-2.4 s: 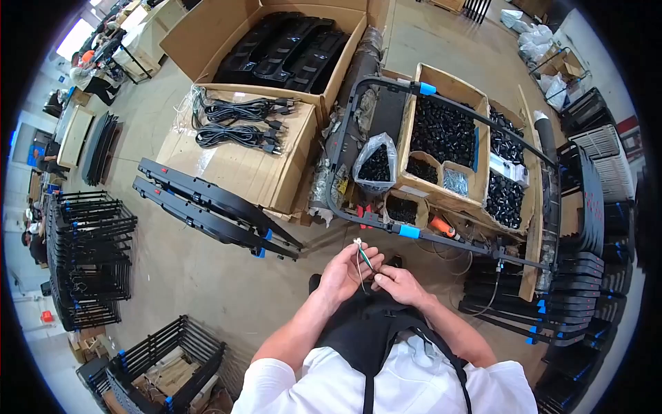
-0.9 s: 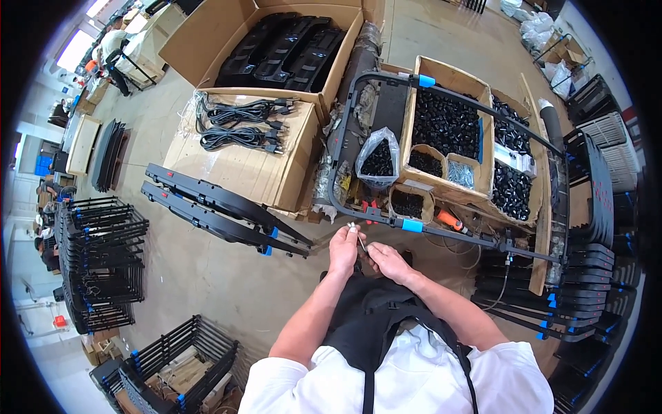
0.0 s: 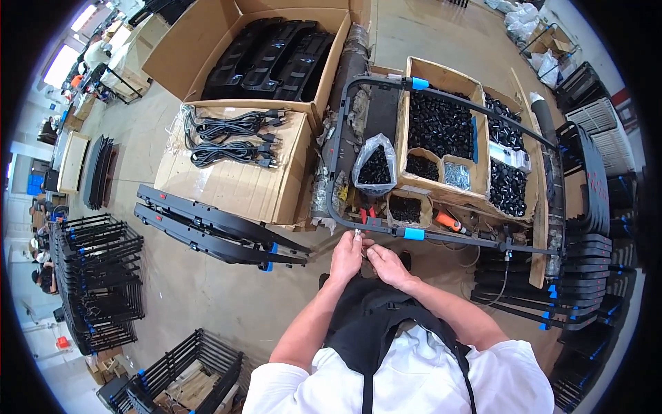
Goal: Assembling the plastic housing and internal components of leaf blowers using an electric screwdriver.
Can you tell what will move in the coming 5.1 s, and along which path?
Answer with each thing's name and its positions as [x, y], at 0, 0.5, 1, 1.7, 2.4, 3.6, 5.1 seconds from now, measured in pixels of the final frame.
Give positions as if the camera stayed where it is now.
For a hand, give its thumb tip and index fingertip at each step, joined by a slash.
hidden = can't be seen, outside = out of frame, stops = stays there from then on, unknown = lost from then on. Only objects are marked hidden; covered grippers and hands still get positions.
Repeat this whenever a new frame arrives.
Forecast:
black power cord with colored wire ends: [363, 248] [365, 247] [363, 246] [363, 247] [358, 238] [354, 228] [354, 205]
left hand: [358, 237]/[361, 238] [359, 237]/[362, 239] [358, 237]/[361, 239] [357, 241]/[357, 242] [360, 262]/[360, 260] [351, 250]/[356, 248] [356, 234]/[361, 237]
right hand: [369, 252]/[368, 257] [371, 247]/[368, 255] [369, 246]/[365, 253] [369, 246]/[364, 255] [367, 238]/[363, 243] [353, 184]/[354, 194] [384, 174]/[379, 175]

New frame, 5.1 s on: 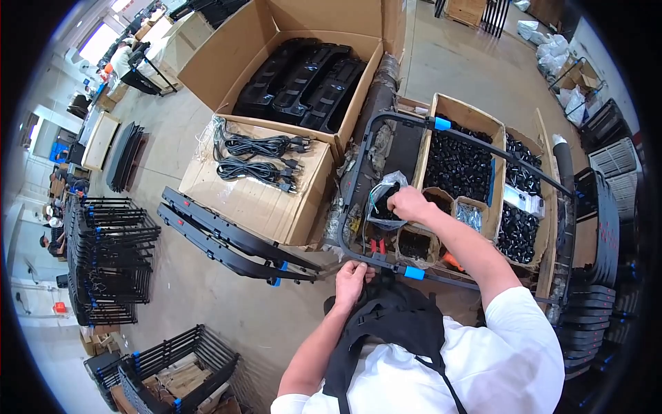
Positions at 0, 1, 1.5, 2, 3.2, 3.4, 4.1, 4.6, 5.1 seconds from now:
black power cord with colored wire ends: [365, 236] [365, 233] [364, 239] [367, 244] [364, 268] [370, 242] [365, 246] [367, 244] [371, 242]
small black cord clip: hidden [390, 201] [403, 211] [384, 278] hidden hidden [348, 274] stops
left hand: [363, 263]/[367, 267] [366, 262]/[370, 266] [366, 263]/[370, 267] [364, 262]/[365, 264] [352, 276]/[352, 277] [350, 276]/[351, 275] [348, 279]/[353, 279] [347, 279]/[353, 280] [348, 283]/[352, 287]
right hand: [398, 209]/[394, 209] [395, 208]/[393, 203] [405, 214]/[402, 213] [387, 279]/[385, 278] [373, 264]/[369, 259] [354, 273]/[352, 268] [355, 276]/[354, 271] [351, 278]/[349, 273] [353, 287]/[351, 282]

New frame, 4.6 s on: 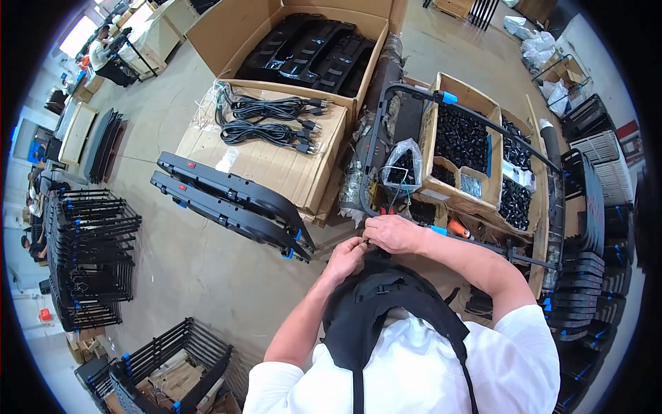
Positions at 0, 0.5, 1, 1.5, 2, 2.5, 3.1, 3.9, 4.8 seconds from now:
black power cord with colored wire ends: [391, 205] [387, 211] [369, 245] [365, 230] [352, 221] [354, 208] [347, 243] stops
red-handled pliers: [386, 211] [386, 211] [393, 214] [398, 265] [387, 256] [389, 257] [390, 253] [384, 238] [393, 270]
small black cord clip: [367, 242] [366, 246] [370, 253] [377, 238] [370, 235] [367, 227] hidden hidden hidden
left hand: [365, 246]/[371, 247] [365, 251]/[368, 255] [369, 254]/[371, 257] [375, 241]/[379, 247] [369, 238]/[373, 244] [368, 232]/[367, 234] [389, 201]/[374, 198] [394, 189]/[382, 182] [384, 186]/[371, 183]
right hand: [373, 243]/[370, 238] [375, 252]/[373, 247] [386, 216]/[392, 209] [394, 280]/[398, 266] [384, 278]/[391, 248] [383, 278]/[394, 244] [375, 266]/[388, 238] [359, 243]/[383, 222] [379, 281]/[375, 278]

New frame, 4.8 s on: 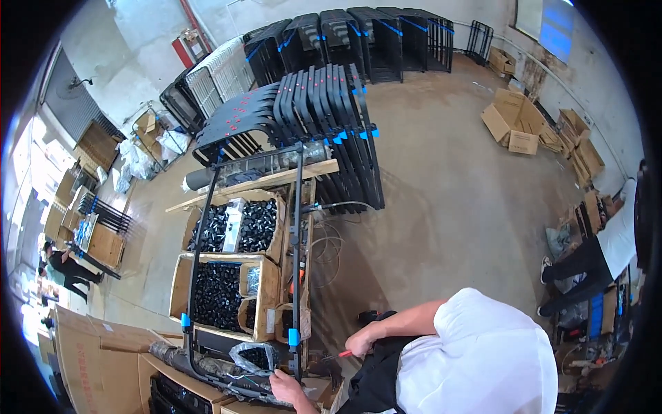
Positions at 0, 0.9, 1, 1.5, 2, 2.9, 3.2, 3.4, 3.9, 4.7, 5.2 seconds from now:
red-handled pliers: [342, 354] [341, 303] [341, 304] [339, 301] [338, 309] [315, 333] [304, 350] [304, 357] stops
left hand: [276, 370]/[278, 377] [304, 377]/[291, 376] [303, 378]/[289, 376] [306, 387]/[292, 379] [308, 389]/[295, 381] [335, 392]/[324, 394] [363, 393]/[358, 393] [367, 395]/[363, 395] [314, 410]/[308, 410] outside outside
right hand: [361, 354]/[361, 355] [358, 315]/[361, 315] [357, 315]/[360, 315] [355, 313]/[361, 312] [353, 319]/[359, 318] [327, 338]/[326, 338] [320, 355]/[321, 358] [322, 358]/[326, 362] [329, 357]/[330, 357] [354, 303]/[355, 301] [356, 301]/[354, 297]

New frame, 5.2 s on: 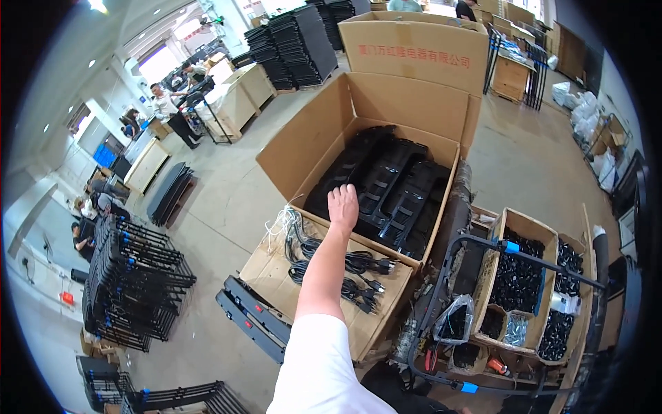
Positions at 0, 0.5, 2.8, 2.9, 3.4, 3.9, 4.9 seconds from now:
black vented plastic housing: [350, 166] [412, 182] [445, 303] [447, 305] [439, 306] [446, 298] [446, 298]
left hand: [350, 193]/[349, 192] [369, 142]/[356, 144] [419, 344]/[412, 327] [420, 343]/[413, 327] [415, 341]/[407, 326] [490, 355]/[488, 352] [455, 361]/[453, 359]
right hand: outside/[457, 411] [521, 348]/[528, 331] [449, 323]/[443, 323] [450, 323]/[444, 321] [498, 376]/[492, 374] outside [485, 369]/[479, 368]

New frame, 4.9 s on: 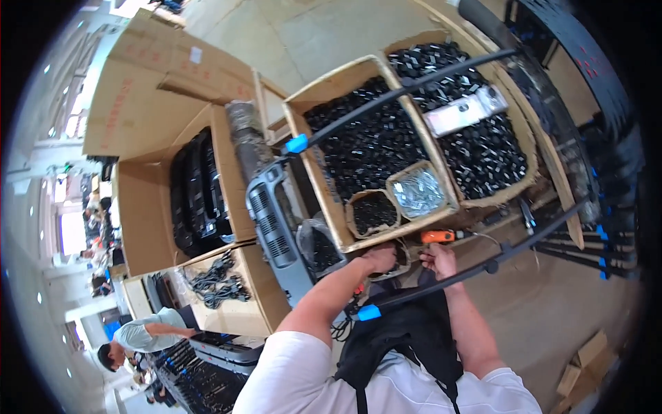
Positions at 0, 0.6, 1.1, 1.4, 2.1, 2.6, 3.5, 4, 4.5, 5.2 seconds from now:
orange power screwdriver: [439, 236] [448, 229] [487, 291] [475, 329] [327, 349] [292, 321] [232, 276] [230, 271] [231, 276] [231, 277]
handful of small black screws: hidden hidden [382, 261] [379, 264] [331, 287] [322, 277] [312, 263] hidden hidden hidden
left hand: [395, 260]/[395, 256] [394, 251]/[395, 249] [391, 249]/[396, 257] [380, 251]/[391, 246] [319, 288]/[330, 286] [308, 271]/[315, 267] [304, 259]/[311, 252] [294, 275]/[296, 268] [312, 275]/[319, 270] [311, 270]/[319, 266]
right hand: [435, 245]/[431, 247] [442, 225]/[444, 227] [480, 277]/[485, 261] [471, 300]/[481, 265] [343, 318]/[321, 297] [318, 298]/[303, 273] [266, 266]/[254, 244] [264, 263]/[254, 240] [265, 268]/[253, 249] [263, 267]/[252, 252]

